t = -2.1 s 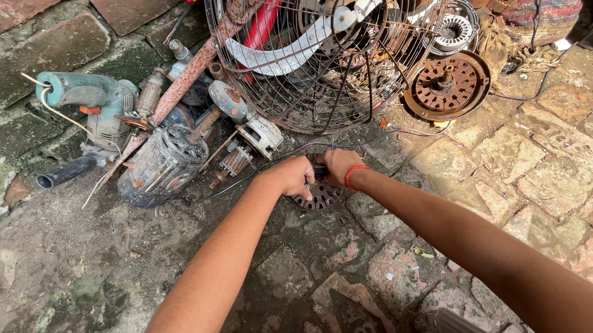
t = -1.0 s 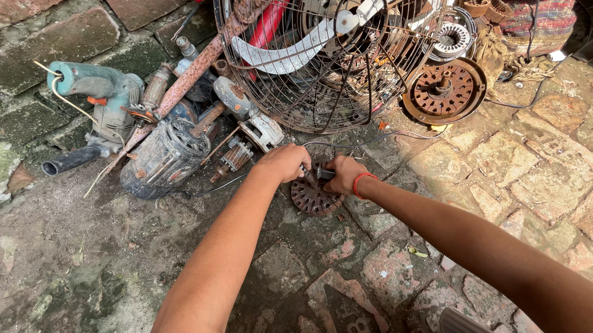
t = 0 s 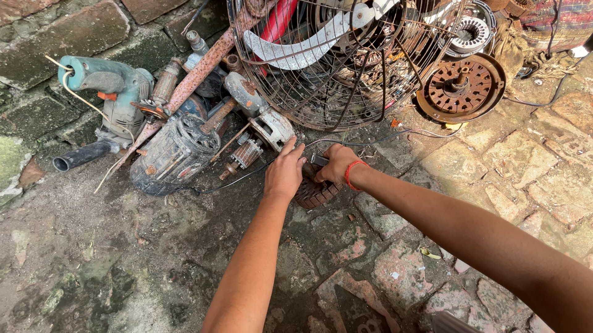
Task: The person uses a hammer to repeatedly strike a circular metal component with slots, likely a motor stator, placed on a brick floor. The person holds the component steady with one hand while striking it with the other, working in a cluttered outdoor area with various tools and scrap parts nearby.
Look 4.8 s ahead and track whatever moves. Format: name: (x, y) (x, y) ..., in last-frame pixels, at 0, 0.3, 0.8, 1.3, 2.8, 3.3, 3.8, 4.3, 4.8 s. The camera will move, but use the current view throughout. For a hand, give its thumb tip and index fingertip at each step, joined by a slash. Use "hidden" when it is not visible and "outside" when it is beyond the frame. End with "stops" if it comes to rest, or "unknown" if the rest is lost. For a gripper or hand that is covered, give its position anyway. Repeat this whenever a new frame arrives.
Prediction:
rusty slotted motor stator with shaft: (317, 188) (317, 189) (323, 188) (327, 188) (336, 196) (335, 195) (336, 194) (330, 196) (333, 199)
flat steel chisel: (320, 161) (321, 161) (328, 165) (335, 163) hidden (363, 174) (369, 161) (343, 178) (344, 177)
left hand: (303, 160)/(302, 146) (300, 163)/(304, 149) (309, 163)/(312, 150) (317, 162)/(319, 154) (336, 180)/(334, 167) (333, 180)/(330, 168) (333, 178)/(331, 166) (333, 179)/(331, 168) (330, 173)/(329, 169)
right hand: (317, 181)/(326, 169) (320, 181)/(325, 170) (334, 180)/(332, 172) (337, 177)/(340, 169) (341, 178)/(351, 180) (352, 186)/(360, 191) (358, 177)/(362, 168) (337, 195)/(349, 178) (339, 195)/(347, 188)

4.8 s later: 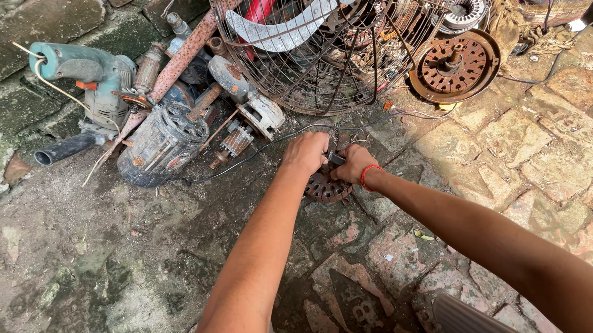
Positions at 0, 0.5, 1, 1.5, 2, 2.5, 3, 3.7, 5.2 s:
flat steel chisel: (337, 159) (337, 157) (338, 153) (344, 159) (339, 158) (338, 160) (341, 164) (361, 112) (387, 167)
left hand: (322, 155)/(322, 151) (322, 162)/(320, 153) (324, 160)/(322, 151) (327, 165)/(331, 162) (316, 165)/(321, 163) (319, 164)/(322, 162) (319, 165)/(323, 164) (320, 165)/(318, 161) (325, 174)/(322, 164)
right hand: (333, 177)/(341, 170) (337, 171)/(340, 161) (341, 169)/(343, 157) (341, 174)/(345, 159) (334, 171)/(348, 165) (335, 173)/(348, 157) (339, 180)/(342, 179) (356, 129)/(357, 127) (331, 180)/(348, 173)

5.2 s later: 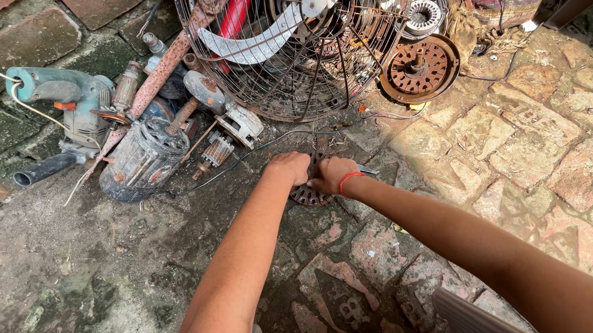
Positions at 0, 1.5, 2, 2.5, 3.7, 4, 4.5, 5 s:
left hand: (303, 180)/(301, 171) (295, 172)/(302, 170) (297, 170)/(304, 166) (288, 175)/(298, 170) stops
right hand: (310, 185)/(326, 178) (322, 184)/(327, 181) (317, 186)/(325, 178) (325, 181)/(330, 175) (325, 164)/(329, 158) (315, 184)/(320, 175) (325, 180)/(324, 171) (329, 167)/(322, 164)

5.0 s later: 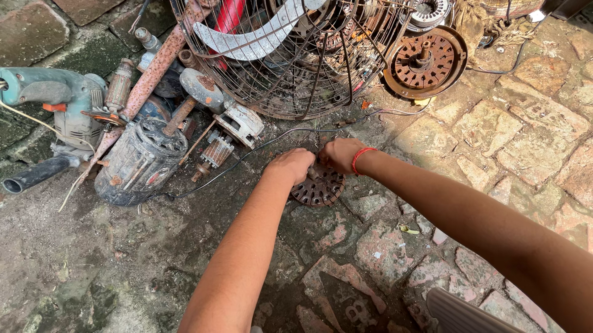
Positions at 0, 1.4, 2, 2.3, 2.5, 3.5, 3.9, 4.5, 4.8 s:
right hand: (332, 166)/(324, 162) (322, 184)/(328, 178) (323, 176)/(328, 169) (329, 176)/(332, 168) (334, 177)/(330, 166) (340, 140)/(337, 136) (328, 191)/(322, 175) (332, 180)/(322, 177) (333, 174)/(332, 169)

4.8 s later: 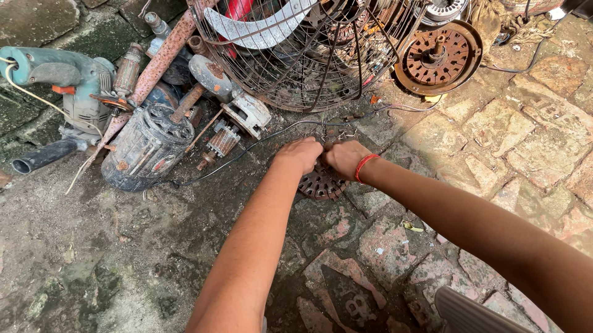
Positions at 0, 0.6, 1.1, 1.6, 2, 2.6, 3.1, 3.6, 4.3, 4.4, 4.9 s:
left hand: (302, 163)/(313, 154) (315, 148)/(312, 145) (310, 163)/(317, 154) (320, 149)/(321, 148) (312, 146)/(313, 147) (313, 151)/(314, 149) (314, 149)/(316, 150) (311, 158)/(317, 153) stops
right hand: (339, 168)/(339, 162) (326, 172)/(334, 172) (340, 180)/(342, 172) (343, 188)/(346, 183) (351, 134)/(346, 130) (325, 177)/(336, 163) (338, 168)/(336, 163) (334, 168)/(346, 168) (340, 162)/(351, 162) stops

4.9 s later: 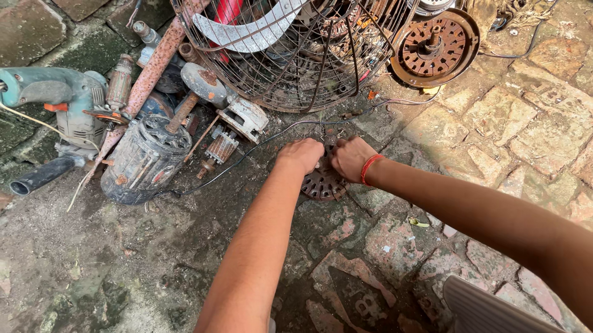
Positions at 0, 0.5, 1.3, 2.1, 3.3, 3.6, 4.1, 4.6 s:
rusty slotted motor stator with shaft: (323, 179) (323, 177) (322, 177) (323, 174) (314, 174) (310, 173) (313, 167) (310, 173)
left hand: (309, 161)/(312, 156) (310, 156)/(312, 159) (309, 160)/(310, 160) (313, 167)/(312, 157) (306, 162)/(299, 149) (305, 161)/(297, 152) (304, 158)/(297, 146) (306, 159)/(300, 151)
right hand: (337, 163)/(349, 163) (338, 170)/(349, 164) (333, 177)/(349, 171) (343, 132)/(360, 135) (330, 159)/(329, 152) (320, 179)/(332, 168) (351, 117)/(364, 115) (318, 169)/(323, 160)

